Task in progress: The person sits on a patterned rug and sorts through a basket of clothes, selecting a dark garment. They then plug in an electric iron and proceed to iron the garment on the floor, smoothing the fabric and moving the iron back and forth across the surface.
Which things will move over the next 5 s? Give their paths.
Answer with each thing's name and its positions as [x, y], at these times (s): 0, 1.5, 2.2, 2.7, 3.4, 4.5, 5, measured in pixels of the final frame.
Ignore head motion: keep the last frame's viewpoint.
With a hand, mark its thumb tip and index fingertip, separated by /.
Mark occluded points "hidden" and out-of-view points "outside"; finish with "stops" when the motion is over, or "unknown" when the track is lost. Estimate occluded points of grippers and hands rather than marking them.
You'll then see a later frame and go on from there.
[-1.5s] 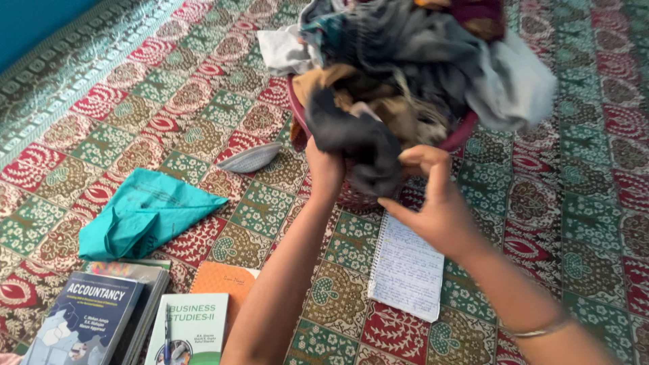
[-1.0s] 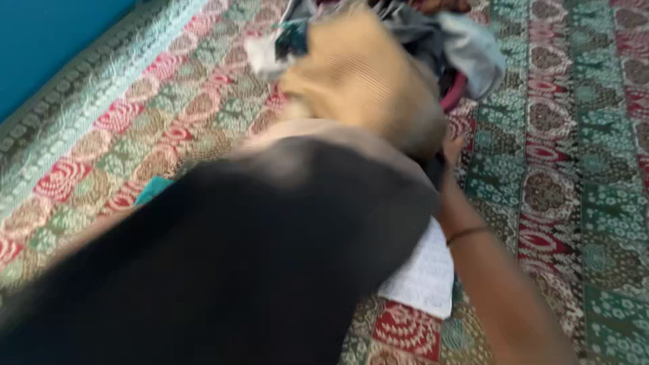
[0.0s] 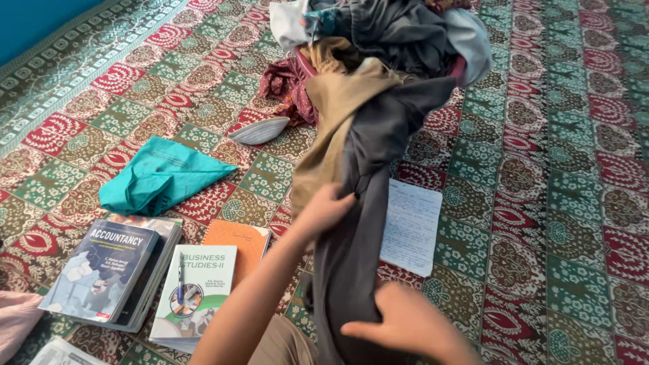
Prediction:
dark garment with beige trim: [357, 213] [366, 246] [370, 233] [374, 245] [360, 299] [360, 322] [367, 318]
left hand: [355, 197]/[353, 193] [347, 134]/[345, 137] [341, 97]/[351, 109] [359, 181]/[356, 189] [294, 239]/[296, 232] [337, 347]/[346, 304] [363, 341]/[360, 323]
right hand: [349, 333]/[379, 306] [398, 166]/[398, 168] [392, 310]/[406, 317] outside/[396, 364] [401, 344]/[409, 336] [391, 352]/[385, 330] outside

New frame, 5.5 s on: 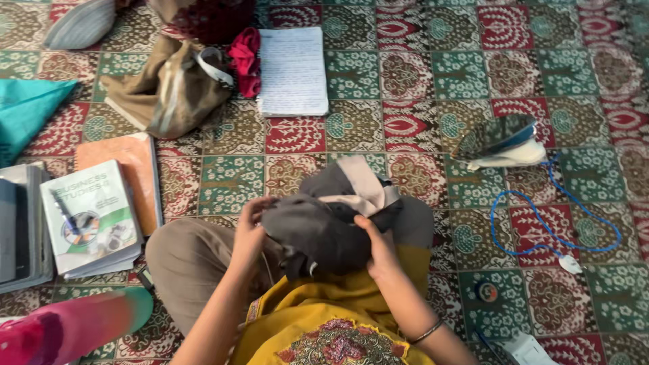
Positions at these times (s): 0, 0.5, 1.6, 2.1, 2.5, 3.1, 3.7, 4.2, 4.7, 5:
dark garment with beige trim: [330, 223] [413, 125] [397, 64] stops
brown garment with white stripe: [170, 86] [170, 86] [170, 86] [183, 96] [182, 111] [67, 65] stops
maroon plastic laundry basket: [203, 18] [203, 18] [203, 18] [203, 18] [203, 18] [203, 18] outside outside outside outside
left hand: [274, 217]/[270, 199] [319, 235]/[317, 211] [216, 139]/[190, 146] [200, 133]/[201, 134] [211, 139]/[209, 137] [143, 54]/[132, 36] outside outside outside [144, 5]/outside
right hand: [359, 220]/[360, 209] [459, 147]/[444, 128] [261, 175]/[261, 172] [235, 103]/[255, 68] [223, 148]/[217, 154] [188, 16]/[197, 22] outside outside outside outside

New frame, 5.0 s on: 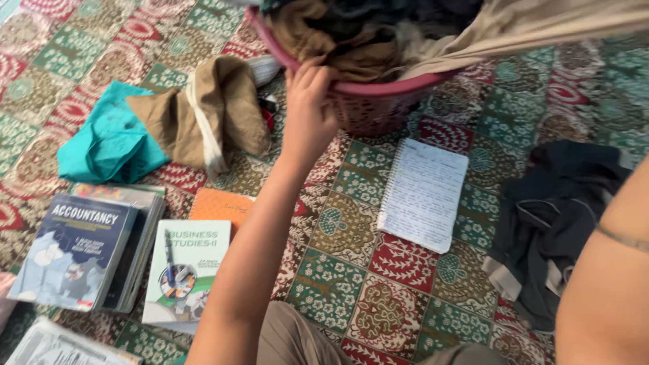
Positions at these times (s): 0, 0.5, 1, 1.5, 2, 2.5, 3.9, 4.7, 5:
beige garment: [527, 28] [370, 199] [405, 237] [388, 269] [385, 306] [351, 305] [196, 154] stops
maroon plastic laundry basket: [380, 66] [382, 54] [390, 68] [385, 68] [382, 83] [385, 75] [379, 58] [368, 69] [372, 64]
left hand: [324, 103]/[334, 77] [357, 114]/[351, 85] [377, 113]/[367, 89] [357, 77]/[350, 55] [366, 80]/[356, 32] [342, 306]/[329, 255] [397, 131]/[399, 93] [369, 121]/[376, 112] [368, 179]/[369, 145]
right hand: [505, 54]/[507, 29] [392, 227]/[397, 195] [401, 213]/[427, 175] [365, 346]/[376, 346] [374, 306]/[408, 277] [369, 268]/[358, 265] [398, 141]/[412, 109] [368, 179]/[384, 152] [388, 172]/[399, 153]

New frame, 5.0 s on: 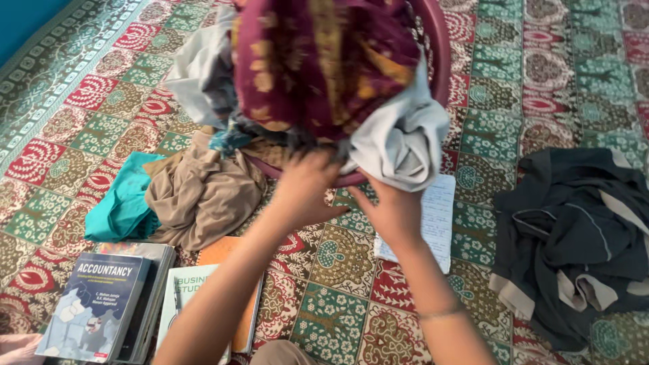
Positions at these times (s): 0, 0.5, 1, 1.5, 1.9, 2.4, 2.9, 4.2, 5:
maroon plastic laundry basket: [340, 96] [385, 100] [366, 77] [377, 78] [372, 89] [365, 111] [392, 150] [376, 161] [380, 164]
maroon and gold patterned garment: [324, 66] [381, 79] [409, 91] [388, 106] [367, 144] [365, 186] [350, 220] stops
left hand: [341, 197]/[338, 166] [371, 205]/[370, 201] [341, 199]/[343, 169] [352, 206]/[342, 180] [341, 196]/[335, 174] [338, 256]/[354, 215] [344, 270]/[353, 255] [337, 285]/[346, 272] [352, 283]/[353, 262]
right hand: [353, 188]/[360, 169] [270, 69]/[277, 7] [351, 90]/[355, 93] [354, 42]/[369, 16] [366, 127]/[383, 124] [339, 138]/[341, 123] [369, 112]/[370, 111] [365, 125]/[376, 110] [350, 124]/[354, 110]

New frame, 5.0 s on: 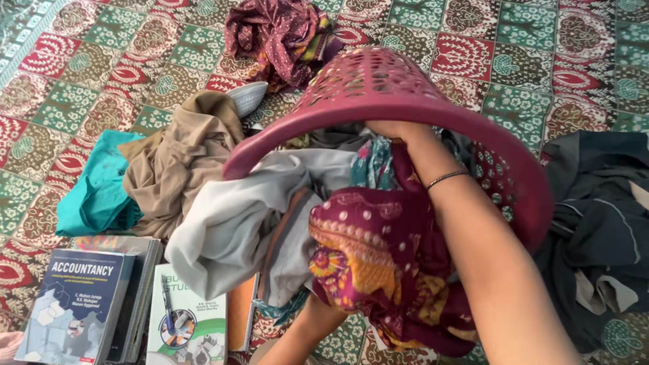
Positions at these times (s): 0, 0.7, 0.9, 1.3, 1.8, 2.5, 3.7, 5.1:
maroon plastic laundry basket: [390, 157] [391, 166] [412, 170] [428, 88] [345, 104] [339, 136] stops
left hand: [363, 293]/[365, 271] [361, 300]/[360, 274] [369, 303]/[372, 279] [414, 179]/[425, 145] [350, 253]/[350, 219] [340, 281]/[321, 258] outside/[357, 300] outside
right hand: [357, 111]/[361, 94] [361, 152]/[361, 131] [393, 199]/[378, 183] [414, 211]/[421, 184] [354, 109]/[360, 72] [356, 303]/[361, 276] [382, 349]/[385, 322] outside

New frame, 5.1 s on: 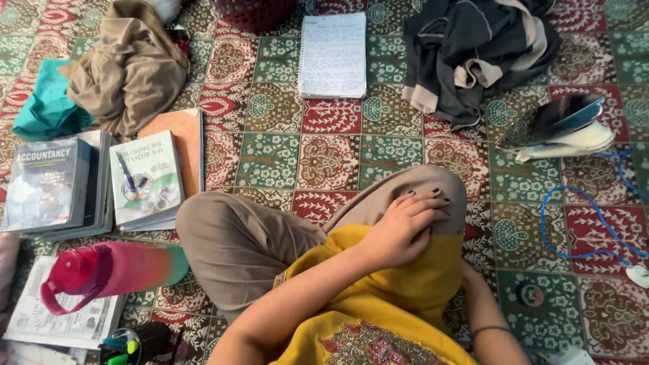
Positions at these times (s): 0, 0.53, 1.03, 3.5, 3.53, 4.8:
maroon plastic laundry basket: [256, 13] [256, 13] hidden hidden hidden [229, 31]
left hand: [426, 231]/[442, 216] [349, 220]/[351, 208] [307, 174]/[301, 156] unknown
right hand: [441, 233]/[434, 233] [372, 196]/[370, 192] [312, 157]/[315, 142] [298, 120]/[300, 112] [298, 120]/[299, 112] [298, 147]/[304, 127]

